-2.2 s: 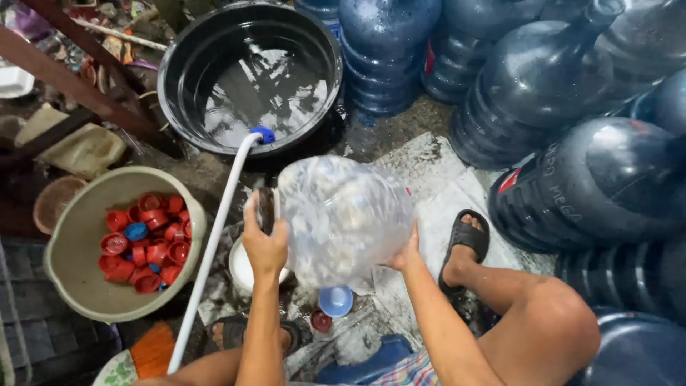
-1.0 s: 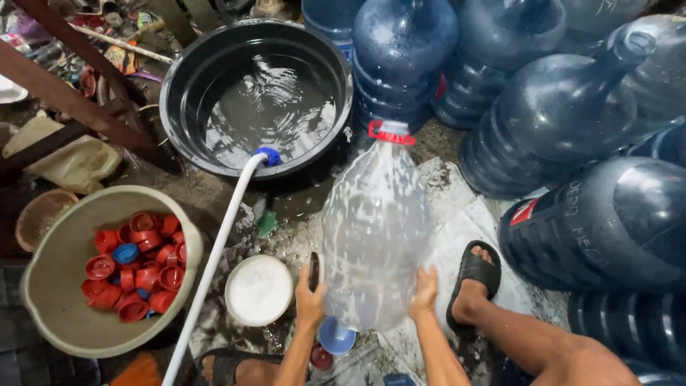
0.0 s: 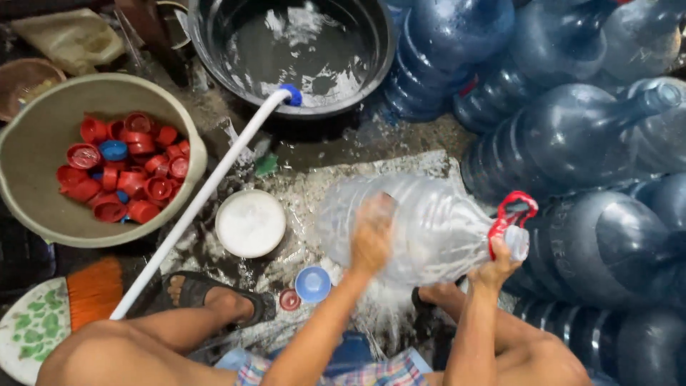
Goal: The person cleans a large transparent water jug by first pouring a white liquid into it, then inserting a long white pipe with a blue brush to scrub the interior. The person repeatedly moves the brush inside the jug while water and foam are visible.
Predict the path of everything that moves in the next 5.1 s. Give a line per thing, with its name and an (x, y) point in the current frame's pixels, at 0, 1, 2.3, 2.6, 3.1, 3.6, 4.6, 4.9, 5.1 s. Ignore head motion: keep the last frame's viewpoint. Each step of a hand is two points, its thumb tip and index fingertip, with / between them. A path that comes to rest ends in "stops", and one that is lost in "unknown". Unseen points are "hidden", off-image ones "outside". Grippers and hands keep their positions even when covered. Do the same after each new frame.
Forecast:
clear plastic jug with red handle: (418, 231) (416, 236) (431, 210) (415, 189) (420, 186) (433, 152) (437, 140) (433, 144) (448, 130)
small dark scrubbing sponge: (384, 204) (367, 193) (338, 230) (327, 241) stops
small blue plastic cup: (313, 284) (313, 284) (313, 284) (313, 284) (320, 285) (320, 94) (447, 18) (496, 25) (387, 5)
left hand: (390, 223)/(390, 207) (374, 198)/(371, 181) (333, 225)/(335, 224) (329, 226)/(327, 225) (319, 269)/(311, 264) (311, 101)/(303, 70) (426, 33)/outside (448, 45)/outside (367, 32)/outside
right hand: (497, 234)/(512, 227) (503, 246)/(512, 234) (466, 203)/(502, 190) (429, 160)/(460, 147) (438, 160)/(469, 150) (452, 103)/(471, 94) (428, 106)/(469, 69) (433, 88)/(456, 75) (451, 84)/(467, 75)

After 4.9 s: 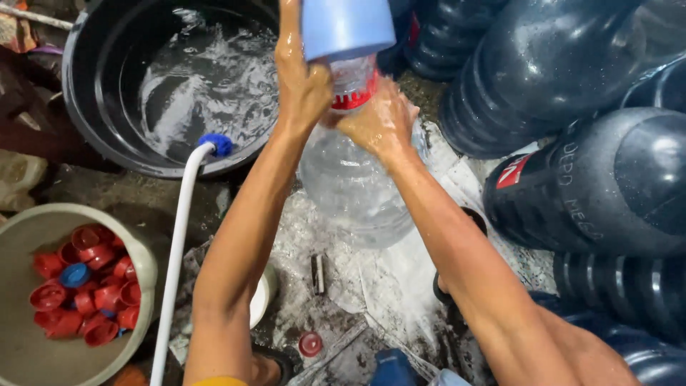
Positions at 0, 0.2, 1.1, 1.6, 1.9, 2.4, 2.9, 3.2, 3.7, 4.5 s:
clear plastic jug with red handle: (356, 180) (368, 155) (385, 154) (382, 218) (384, 239) (405, 241) (410, 239) (412, 239) (407, 243) (407, 257)
small dark scrubbing sponge: (318, 273) (318, 273) (318, 273) (318, 273) (318, 273) (318, 273) (318, 273) (318, 273) (317, 271) (408, 307)
small blue plastic cup: (346, 27) (237, 28) (270, 29) (375, 83) (365, 132) (350, 331) (334, 336) stops
left hand: (316, 61)/outside (239, 62)/(188, 26) (290, 66)/(280, 37) (361, 88)/(327, 43) (376, 146)/(314, 100) (343, 332)/(335, 320) (419, 297)/(351, 243) (376, 272)/(357, 241) (329, 291)/(311, 272) (423, 328)/(406, 291)
right hand: (323, 119)/(351, 83) (344, 102)/(366, 74) (375, 106)/(389, 72) (364, 180)/(389, 133) (356, 192)/(387, 146) (450, 163)/(465, 166) (460, 172)/(465, 169) (465, 172)/(469, 165) (479, 175)/(493, 174) (476, 207)/(503, 205)

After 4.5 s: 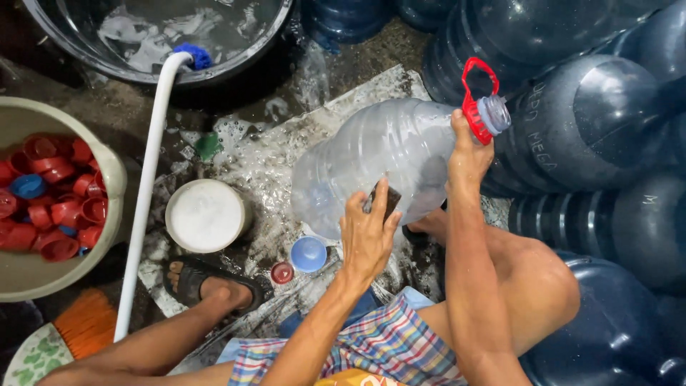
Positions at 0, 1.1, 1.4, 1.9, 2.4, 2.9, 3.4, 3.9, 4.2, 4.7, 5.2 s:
clear plastic jug with red handle: (384, 163) (373, 157) (372, 159) (377, 162) (370, 163) (370, 148) (365, 148) (365, 150) (351, 175) (343, 196) (355, 196)
small dark scrubbing sponge: (383, 199) (351, 199) (354, 200) (317, 159) (281, 181) (281, 224) stops
small blue plastic cup: (309, 254) (309, 254) (309, 254) (309, 254) (309, 254) (309, 252) (198, 197) (203, 208) (202, 199) (290, 89) (332, 65)
left hand: (395, 213)/(382, 181) (361, 199)/(353, 189) (368, 205)/(344, 182) (321, 155)/(299, 140) (289, 182)/(271, 170) (300, 254)/(299, 243) (190, 218)/(161, 200) (200, 224)/(183, 207) (203, 218)/(199, 211) (273, 126)/(231, 57) (323, 104)/(276, 22)
right hand: (452, 107)/(475, 116) (447, 91)/(460, 96) (444, 95)/(461, 101) (449, 103)/(465, 104) (430, 94)/(452, 94) (410, 67)/(432, 66) (404, 79)/(425, 71) (386, 90)/(411, 72) (351, 133)/(376, 100) (335, 158)/(358, 121) (342, 163)/(367, 116)

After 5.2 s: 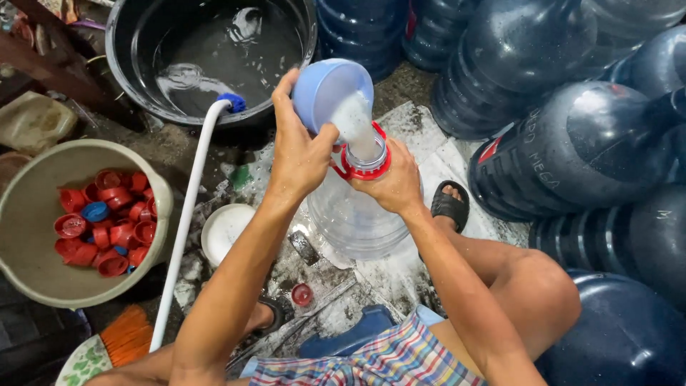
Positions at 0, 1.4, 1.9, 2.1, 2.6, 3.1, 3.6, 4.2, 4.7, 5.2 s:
clear plastic jug with red handle: (360, 206) (354, 194) (355, 172) (360, 174) (375, 180) (377, 182) (380, 185) (380, 185) (380, 185) (379, 151)
small blue plastic cup: (332, 99) (238, 229) (330, 279) stops
long white pipe with blue brush: (183, 225) (183, 225) (183, 225) (185, 234) (197, 227) (156, 159) (167, 164) (204, 123) (190, 152) (166, 188)
left hand: (328, 127)/(294, 72) (238, 236)/(208, 222) (262, 250)/(252, 252) (198, 262)/(179, 263) (199, 238)/(199, 236) (180, 159)/(166, 174) (140, 202)/(83, 203) (265, 90)/(258, 116) (312, 141)/(314, 154) (317, 156)/(312, 170)
right hand: (350, 179)/(371, 141) (347, 174)/(366, 141) (361, 146)/(390, 119) (367, 152)/(393, 123) (373, 160)/(402, 128) (372, 159)/(403, 126) (473, 117)/(449, 85) (476, 15)/outside (367, 86)/(380, 54) (300, 184)/(302, 141)

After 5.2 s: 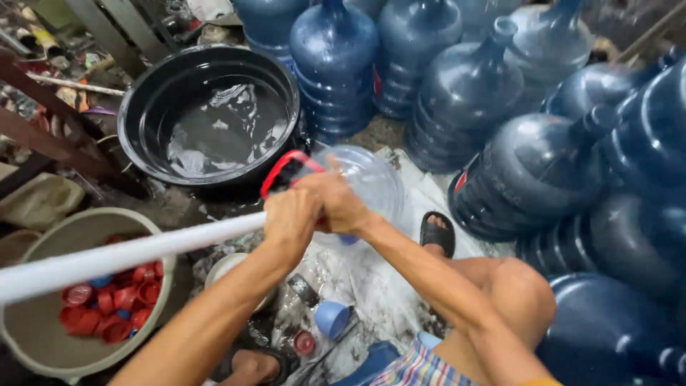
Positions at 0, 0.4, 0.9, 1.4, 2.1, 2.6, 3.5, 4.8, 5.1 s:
clear plastic jug with red handle: (359, 191) (368, 185) (379, 216) (369, 208) (344, 198) (335, 199) (352, 191) (374, 192) (371, 180)
long white pipe with blue brush: (182, 240) (290, 268) (337, 311) (334, 311) (332, 288) (314, 290) (339, 282) (356, 280) (345, 282)
left hand: (308, 201)/(305, 214) (284, 288)/(266, 289) (348, 314)/(349, 303) (336, 318)/(334, 320) (336, 310)/(327, 320) (321, 318)/(312, 325) (329, 320)/(337, 338) (343, 310)/(347, 334) (341, 316)/(343, 341)
right hand: (296, 226)/(295, 189) (321, 231)/(311, 222) (377, 282)/(346, 291) (336, 272)/(330, 278) (332, 260)/(326, 268) (316, 259)/(312, 268) (336, 267)/(335, 271) (350, 253)/(344, 260) (352, 247)/(343, 253)

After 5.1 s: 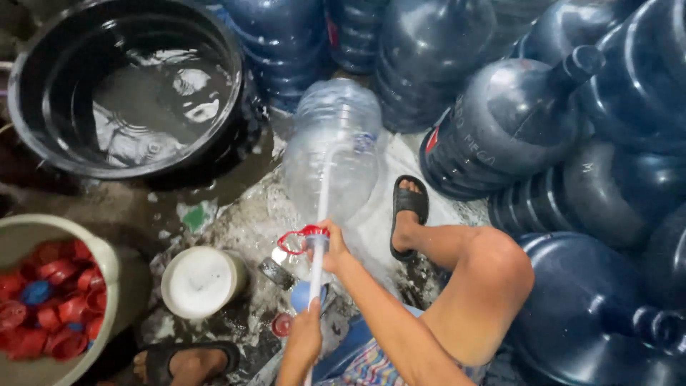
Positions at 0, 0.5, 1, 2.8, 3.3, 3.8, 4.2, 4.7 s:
left hand: (316, 309)/(322, 332) (321, 295)/(328, 323) (308, 297)/(314, 323) (308, 317)/(315, 352) (317, 289)/(324, 319) (316, 293)/(325, 323) (316, 280)/(309, 288) (315, 296)/(324, 316)
right hand: (320, 233)/(311, 241) (319, 232)/(315, 241) (310, 227)/(305, 238) (316, 213)/(315, 220) (320, 216)/(315, 223) (335, 226)/(305, 232) (299, 237)/(303, 242) (315, 238)/(311, 240)

